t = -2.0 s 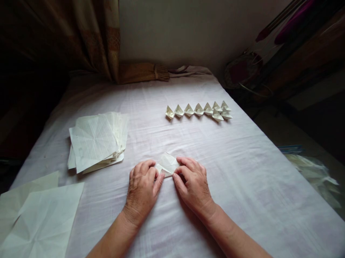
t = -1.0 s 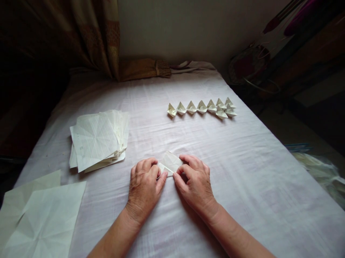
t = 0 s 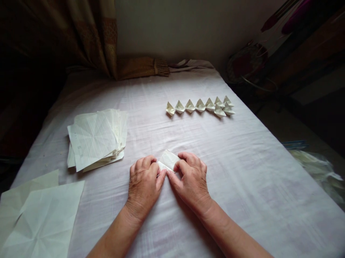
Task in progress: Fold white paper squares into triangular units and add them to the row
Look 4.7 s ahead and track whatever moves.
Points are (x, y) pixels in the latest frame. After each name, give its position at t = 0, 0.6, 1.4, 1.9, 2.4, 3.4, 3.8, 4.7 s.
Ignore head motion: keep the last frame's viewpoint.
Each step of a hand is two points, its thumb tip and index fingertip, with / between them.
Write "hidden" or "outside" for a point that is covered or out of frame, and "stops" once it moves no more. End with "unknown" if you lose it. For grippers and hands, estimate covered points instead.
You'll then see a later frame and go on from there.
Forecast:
folded white paper unit: (168, 162) (167, 163) (166, 164) (168, 162) (164, 171) (161, 170) stops
left hand: (162, 170)/(159, 175) (157, 171)/(156, 173) (153, 173)/(154, 172) (165, 172)/(170, 172) (160, 186)/(164, 180) (157, 191)/(165, 181) (157, 193)/(167, 183) (160, 193)/(168, 182)
right hand: (170, 171)/(176, 172) (175, 171)/(176, 171) (175, 171)/(175, 170) (188, 173)/(175, 163) (175, 181)/(170, 181) (168, 170)/(169, 170) (167, 168)/(168, 167) (168, 168)/(167, 165)

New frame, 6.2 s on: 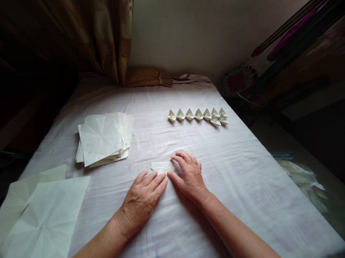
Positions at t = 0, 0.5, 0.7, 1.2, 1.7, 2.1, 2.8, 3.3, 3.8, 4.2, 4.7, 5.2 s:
left hand: (162, 190)/(169, 182) (169, 185)/(168, 182) (168, 181)/(168, 180) (164, 175)/(167, 172) (173, 184)/(172, 171) (163, 179)/(165, 171) (161, 174)/(164, 171) (162, 174)/(164, 171) (164, 177)/(166, 171) (157, 173)/(161, 171) (153, 171)/(150, 175) (152, 169)/(149, 173)
right hand: (171, 170)/(172, 159) (175, 167)/(171, 164) (175, 167)/(173, 166) (177, 172)/(173, 171) (170, 153)/(163, 151) (179, 171)/(174, 169) (179, 172)/(173, 170) (176, 171)/(170, 171) (173, 171)/(171, 172) (172, 168)/(172, 171) (171, 165)/(173, 169) (171, 164)/(174, 169)

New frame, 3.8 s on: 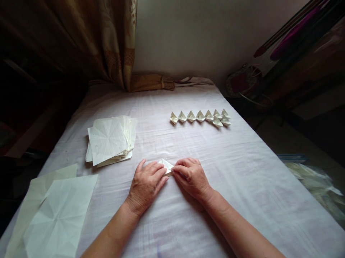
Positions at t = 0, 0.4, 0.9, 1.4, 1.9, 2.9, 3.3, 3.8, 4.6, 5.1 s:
folded white paper unit: (166, 167) (165, 168) (163, 169) (163, 168) (163, 168) (164, 168) (164, 169) (168, 169) (170, 160) (161, 171)
left hand: (165, 176)/(168, 171) (159, 173)/(163, 171) (156, 170)/(153, 174) (154, 168)/(151, 173) (154, 168)/(152, 170) (153, 169)/(154, 170) (153, 169)/(154, 168) (163, 165)/(164, 164) (163, 161)/(168, 158) (153, 178)/(157, 175)
right hand: (174, 170)/(172, 172) (173, 168)/(174, 170) (172, 165)/(175, 169) (172, 164)/(175, 168) (173, 164)/(174, 166) (175, 164)/(175, 166) (176, 164)/(176, 166) (176, 163)/(176, 163) (180, 160)/(176, 161) (168, 175)/(166, 176)

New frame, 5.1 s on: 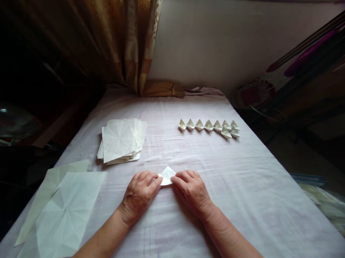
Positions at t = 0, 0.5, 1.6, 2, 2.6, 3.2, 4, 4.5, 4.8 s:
left hand: (159, 182)/(162, 180) (158, 179)/(157, 182) (159, 174)/(156, 179) (159, 174)/(157, 175) (166, 177)/(162, 176) (159, 177)/(160, 177) (155, 177)/(159, 174) (165, 177)/(164, 171) (162, 176)/(165, 176)
right hand: (174, 181)/(171, 181) (180, 178)/(178, 180) (179, 173)/(181, 179) (179, 174)/(179, 174) (172, 175)/(177, 176) (182, 175)/(184, 177) (181, 175)/(180, 172) (180, 177)/(178, 172) (180, 178)/(178, 174)

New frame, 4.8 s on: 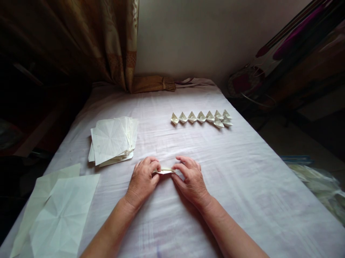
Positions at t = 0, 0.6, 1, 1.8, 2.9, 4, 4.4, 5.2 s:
left hand: (157, 173)/(160, 172) (160, 165)/(165, 164) (166, 181)/(170, 177) (167, 182)/(172, 175) (155, 167)/(158, 161) (152, 169)/(154, 168) (153, 173)/(155, 163) (154, 180)/(156, 179)
right hand: (175, 173)/(173, 169) (178, 167)/(175, 169) (175, 171)/(172, 174) (178, 171)/(174, 161) (178, 171)/(175, 172) (164, 184)/(170, 168) (166, 180)/(169, 167) (170, 181)/(171, 166)

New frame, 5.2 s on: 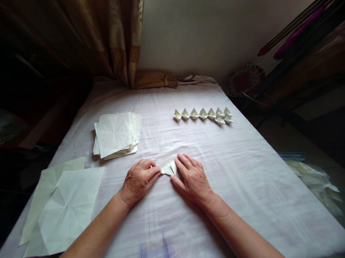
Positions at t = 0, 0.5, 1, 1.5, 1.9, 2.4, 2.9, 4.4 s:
folded white paper unit: (169, 168) (169, 168) (170, 167) (172, 167) (172, 168) (172, 171) (171, 169) (167, 149)
left hand: (159, 172)/(160, 172) (160, 169)/(159, 170) (159, 169)/(159, 169) (163, 172)/(169, 169) (164, 172)/(171, 167) (166, 176)/(169, 172) (164, 172)/(167, 172) (158, 149)/(156, 151)
right hand: (174, 174)/(174, 160) (173, 173)/(174, 160) (173, 174)/(175, 160) (175, 174)/(175, 164) (176, 174)/(176, 166) (179, 176)/(175, 165) (178, 173)/(173, 166) (175, 154)/(175, 156)

